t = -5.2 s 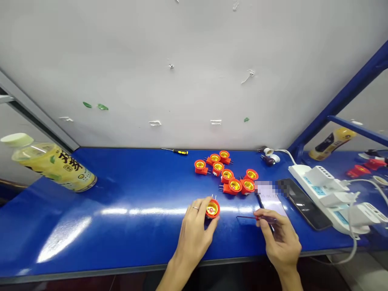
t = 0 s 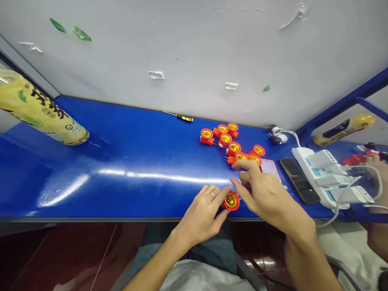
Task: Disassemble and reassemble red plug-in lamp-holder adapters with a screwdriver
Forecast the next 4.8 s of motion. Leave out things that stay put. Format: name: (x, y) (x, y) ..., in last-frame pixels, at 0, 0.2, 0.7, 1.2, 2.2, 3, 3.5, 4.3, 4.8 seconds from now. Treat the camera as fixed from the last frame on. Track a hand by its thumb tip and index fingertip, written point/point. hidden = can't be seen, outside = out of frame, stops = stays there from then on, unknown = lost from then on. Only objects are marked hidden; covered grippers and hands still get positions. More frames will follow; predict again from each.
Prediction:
screwdriver with red and dark handle: (246, 186) (242, 191) (244, 194) (244, 188) (243, 192) (249, 200) stops
right hand: (235, 181)/(234, 170) (238, 186)/(231, 172) (244, 186)/(241, 180) (245, 182)/(241, 172) (244, 187)/(240, 175) (253, 196)/(247, 193) (250, 197)/(245, 195) (251, 197)/(244, 195) (252, 199)/(245, 199)

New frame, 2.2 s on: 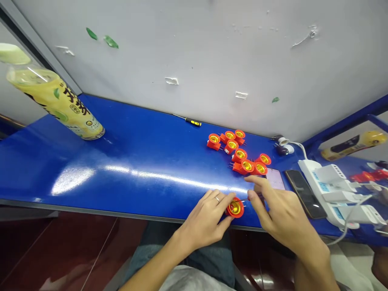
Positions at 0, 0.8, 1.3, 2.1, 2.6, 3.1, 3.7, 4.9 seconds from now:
screwdriver with red and dark handle: (249, 199) (256, 207) (253, 208) (253, 207) (254, 209) (254, 208) (261, 208) hidden
red adapter plug base with prongs: (241, 206) (241, 206) (241, 205) (241, 206) (241, 205) (241, 205) hidden (240, 215)
left hand: (232, 216)/(238, 196) (232, 216)/(238, 195) (232, 216)/(238, 195) (231, 216)/(238, 196) (232, 216)/(239, 196) (232, 216)/(239, 196) (231, 218)/(239, 198) (236, 216)/(236, 210)
right hand: (251, 194)/(247, 181) (259, 203)/(254, 200) (257, 204)/(251, 202) (258, 204)/(250, 202) (258, 207)/(251, 205) (258, 206)/(251, 208) (265, 202)/(255, 224) (251, 207)/(234, 203)

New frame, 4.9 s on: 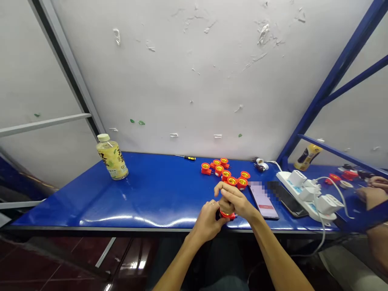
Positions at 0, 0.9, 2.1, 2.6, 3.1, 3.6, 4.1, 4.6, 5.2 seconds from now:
screwdriver with red and dark handle: hidden (223, 197) (228, 203) (227, 201) (227, 200) (228, 204) (228, 204) (228, 205) (233, 205)
round red lamp socket with brass lining: (226, 215) (221, 208) (221, 211) (220, 210) (221, 209) (221, 207) (221, 208) (221, 207) (218, 205)
red adapter plug base with prongs: (232, 217) (229, 213) (224, 210) (224, 209) stops
left hand: (229, 218)/(228, 213) (221, 212)/(221, 204) (227, 211)/(222, 206) (225, 210)/(221, 205) (225, 209)/(222, 205) (223, 207)/(219, 201) (224, 210)/(220, 200) (223, 208)/(220, 200) (220, 208)/(217, 198)
right hand: (222, 190)/(217, 196) (223, 198)/(229, 198) (220, 201)/(222, 192) (223, 194)/(224, 190) (222, 200)/(222, 194) (231, 201)/(230, 197) (232, 202)/(229, 199) (231, 205)/(228, 202) (236, 203)/(235, 197)

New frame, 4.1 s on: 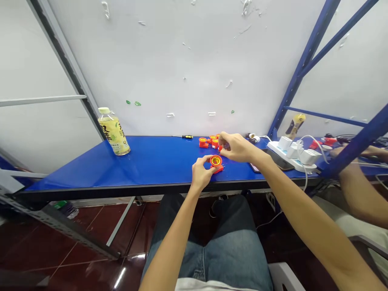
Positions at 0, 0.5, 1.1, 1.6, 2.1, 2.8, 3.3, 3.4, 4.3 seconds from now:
screwdriver with red and dark handle: (221, 151) (221, 151) (225, 149) (229, 160) (238, 156) (242, 160) (240, 161) (241, 161) (246, 166)
round red lamp socket with brass lining: (216, 162) (216, 161) (213, 159) (214, 163) (195, 163) stops
red adapter plug base with prongs: (219, 169) (219, 169) (217, 168) (217, 168) (217, 168) (217, 168) (217, 168) (217, 168) (226, 163)
left hand: (219, 163)/(215, 158) (218, 161)/(214, 157) (215, 162)/(212, 155) (215, 168)/(213, 159) (198, 163)/(193, 160) (219, 164)/(217, 165) (209, 158)/(206, 154) (214, 159)/(210, 156) (231, 158)/(229, 162)
right hand: (225, 150)/(221, 146) (224, 152)/(220, 148) (228, 148)/(226, 142) (232, 161)/(229, 156) (238, 153)/(243, 154) (242, 157)/(243, 157) (241, 157)/(240, 159) (242, 156)/(241, 158) (246, 164)/(244, 167)

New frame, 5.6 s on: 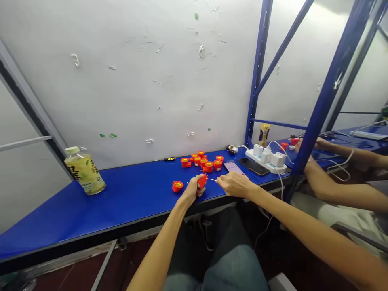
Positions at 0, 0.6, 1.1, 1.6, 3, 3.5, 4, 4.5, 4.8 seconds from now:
screwdriver with red and dark handle: (216, 180) (216, 183) (215, 185) (212, 184) (209, 177) (209, 179) (209, 180) (218, 175) (218, 176)
right hand: (215, 189)/(216, 186) (212, 190)/(214, 187) (211, 191)/(213, 189) (210, 188)/(213, 187) (205, 178)/(205, 172) (202, 188)/(198, 180) (208, 180)/(211, 178) (215, 174)/(216, 174) (214, 174)/(216, 171)

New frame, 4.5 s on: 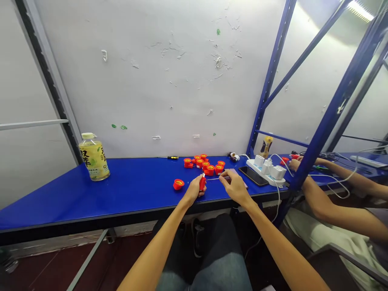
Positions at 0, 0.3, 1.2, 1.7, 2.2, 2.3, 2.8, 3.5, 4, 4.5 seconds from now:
right hand: (217, 177)/(218, 177) (217, 177)/(218, 174) (220, 173)/(221, 173) (218, 174)/(218, 174) (219, 173)/(220, 173) (219, 173)/(220, 173) (219, 174)/(220, 171) (219, 176)/(221, 169) (221, 176)/(223, 170) (219, 180)/(221, 177)

